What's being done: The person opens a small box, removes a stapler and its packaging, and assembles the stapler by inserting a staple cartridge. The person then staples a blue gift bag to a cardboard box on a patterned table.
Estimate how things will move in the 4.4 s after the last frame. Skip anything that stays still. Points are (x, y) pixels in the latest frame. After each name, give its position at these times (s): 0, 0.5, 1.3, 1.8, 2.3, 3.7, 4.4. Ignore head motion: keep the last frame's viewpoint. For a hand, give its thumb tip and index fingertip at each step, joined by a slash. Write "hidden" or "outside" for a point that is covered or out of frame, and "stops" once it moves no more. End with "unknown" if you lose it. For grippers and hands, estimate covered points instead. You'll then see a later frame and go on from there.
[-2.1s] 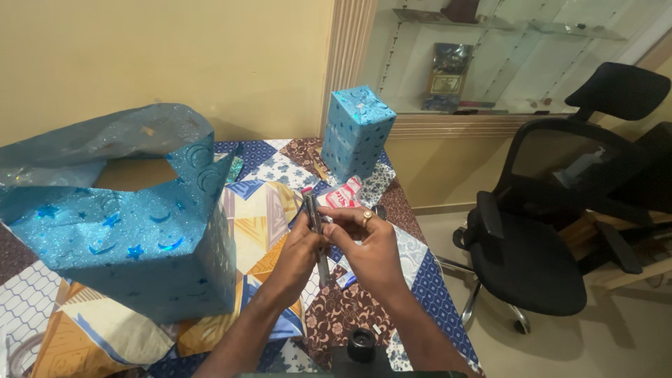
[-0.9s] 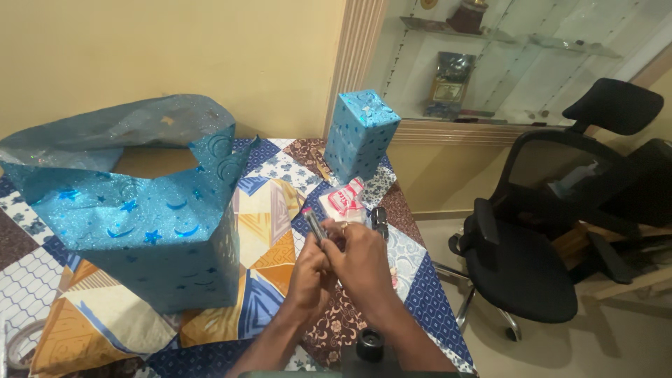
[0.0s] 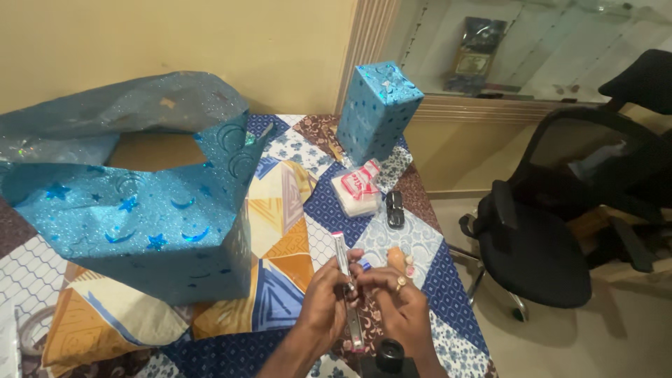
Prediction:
metal stapler with pink tips: (349, 288) (342, 301) (351, 319) (345, 324) (339, 337) (361, 294) (370, 292)
left hand: (346, 278)/(359, 254) (342, 269)/(360, 270) (346, 302)/(363, 294) (344, 310)/(359, 304) (348, 325)/(364, 301) (382, 272)/(380, 258) (377, 267)/(387, 250)
right hand: (375, 287)/(358, 281) (369, 288)/(357, 281) (381, 320)/(362, 302) (365, 319)/(355, 286) (370, 315)/(356, 305) (409, 294)/(405, 284) (416, 279)/(410, 266)

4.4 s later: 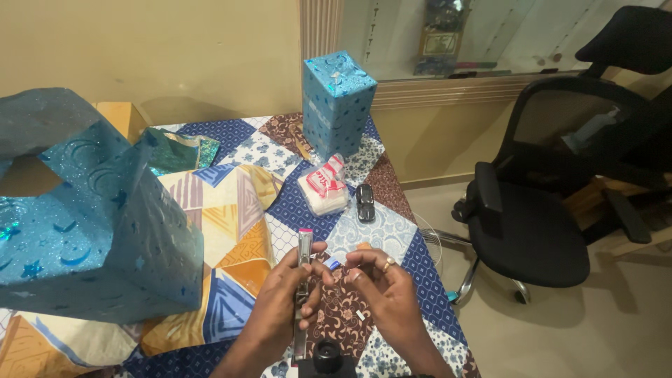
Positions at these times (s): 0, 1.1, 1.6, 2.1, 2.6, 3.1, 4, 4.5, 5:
metal stapler with pink tips: (302, 293) (245, 319) (181, 339) (166, 329) (34, 273) (16, 249) (31, 250) (2, 253) (3, 255)
large box in open blue star-patterned wrap: (81, 220) (81, 220) (81, 220) (81, 220) (63, 225) (75, 219) (86, 213) (67, 212) (68, 214)
left hand: (307, 267)/(323, 247) (229, 287)/(240, 257) (149, 324)/(192, 285) outside outside (4, 222)/outside (35, 222)/outside (24, 223)/outside (28, 226)/outside
right hand: (354, 275)/(350, 262) (295, 319)/(281, 307) (203, 331)/(187, 315) (166, 337)/(175, 303) (16, 283)/(39, 229) outside/(15, 200) (7, 241)/(40, 208) outside/(3, 199) outside/(5, 204)

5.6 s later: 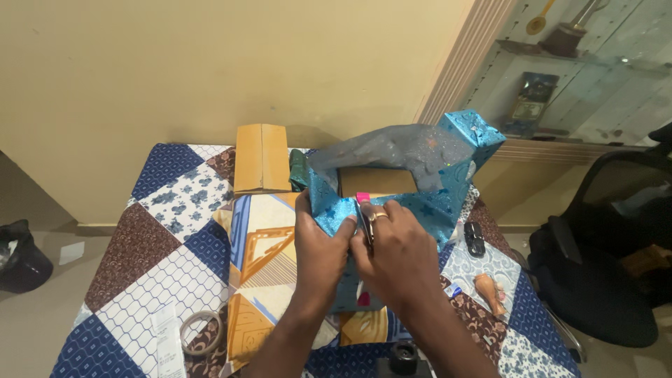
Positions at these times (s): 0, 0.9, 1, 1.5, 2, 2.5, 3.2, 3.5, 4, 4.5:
metal stapler with pink tips: (365, 239) (368, 242) (367, 243) (367, 244) (375, 236) (405, 275) (383, 305) (377, 294) (382, 304) (367, 302)
left hand: (352, 218)/(324, 188) (351, 224)/(323, 196) (351, 225)/(326, 199) (352, 224)/(327, 200) (355, 215)/(331, 189) (324, 223)/(290, 200) (381, 301)/(361, 226) (370, 295)/(350, 222) (366, 302)/(366, 240) (368, 304)/(362, 253)
right hand: (357, 233)/(366, 208) (358, 239)/(366, 221) (358, 239)/(365, 218) (358, 239)/(363, 218) (371, 228)/(372, 212) (418, 256)/(380, 235) (403, 305)/(363, 275) (396, 320)/(365, 281) (394, 306)/(364, 311) (371, 301)/(353, 310)

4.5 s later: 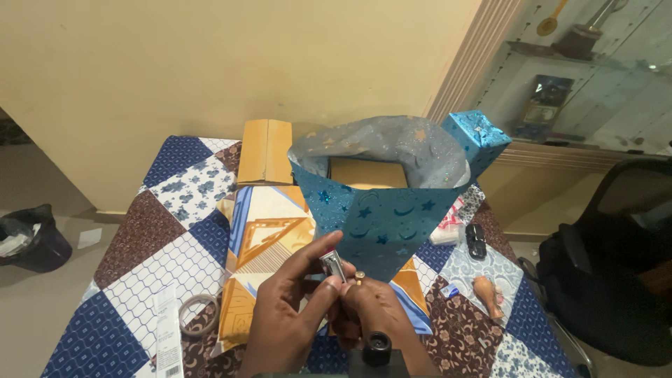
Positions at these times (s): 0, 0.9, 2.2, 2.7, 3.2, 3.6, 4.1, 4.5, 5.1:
metal stapler with pink tips: (340, 283) (339, 280) (343, 280) (352, 293) (344, 288) (335, 282) (336, 295) (331, 294) (286, 288)
left hand: (337, 283)/(336, 236) (331, 261)/(334, 220) (336, 273)/(338, 219) (345, 285)/(357, 245) (330, 264)/(338, 232) (318, 254)/(326, 223) (321, 265)/(327, 232) (314, 263)/(321, 227) (263, 262)/(270, 232)
right hand: (346, 284)/(330, 293) (340, 275)/(335, 292) (352, 268)/(338, 303) (357, 281)/(333, 304) (363, 288)/(332, 289) (356, 288)/(321, 258) (343, 277)/(330, 292) (345, 268)/(321, 293) (307, 296)/(291, 279)

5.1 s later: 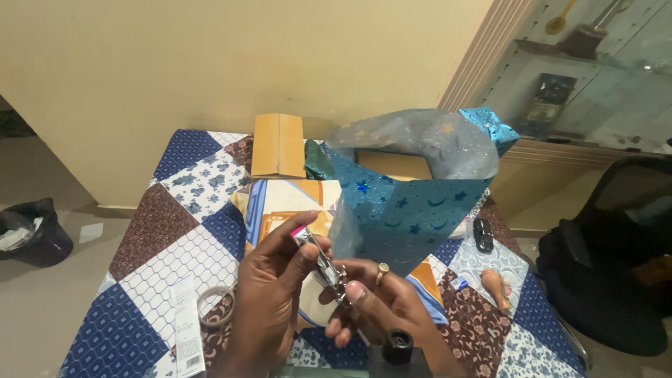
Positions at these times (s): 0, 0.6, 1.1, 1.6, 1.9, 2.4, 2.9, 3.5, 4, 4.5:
metal stapler with pink tips: (332, 276) (302, 284) (307, 270) (337, 247) (379, 260) (436, 313) (448, 338) (443, 348) (417, 353) (405, 345)
left hand: (311, 250)/(313, 221) (281, 261)/(281, 244) (272, 233)/(279, 217) (267, 215)/(270, 199) (316, 228)/(313, 201) (403, 266)/(413, 239) (435, 306)/(435, 271) (423, 317)/(426, 286) (412, 358)/(401, 326) (400, 349)/(396, 323)
right hand: (354, 284)/(332, 268) (303, 302)/(306, 266) (333, 289)/(324, 267) (436, 251)/(383, 251) (454, 279)/(408, 264) (459, 327)/(422, 304) (458, 340)/(426, 325) (454, 349)/(428, 346) outside/(425, 347) outside/(417, 343)

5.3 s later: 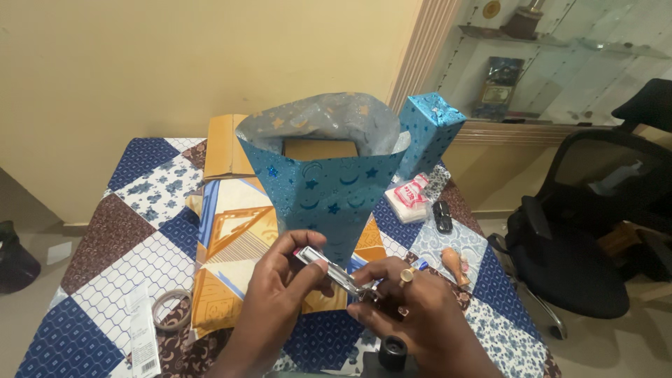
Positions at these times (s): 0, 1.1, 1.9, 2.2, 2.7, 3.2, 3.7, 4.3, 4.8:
metal stapler with pink tips: (341, 276) (346, 274) (350, 282) (353, 299) (353, 307) (351, 302) (356, 296) (360, 286) (357, 298)
left hand: (325, 263)/(324, 243) (323, 249)/(336, 234) (315, 253)/(347, 244) (322, 270)/(357, 264) (320, 295)/(354, 278) (341, 311)/(360, 282) (351, 294)/(348, 262) (367, 294)/(353, 275) (329, 296)/(314, 275)
right hand: (357, 315)/(363, 283) (362, 309)/(364, 286) (364, 319)/(363, 287) (364, 335)/(363, 288) (366, 338)/(357, 305) (361, 331)/(366, 300) (379, 291)/(361, 284) (383, 284)/(357, 278) (389, 274)/(369, 253)

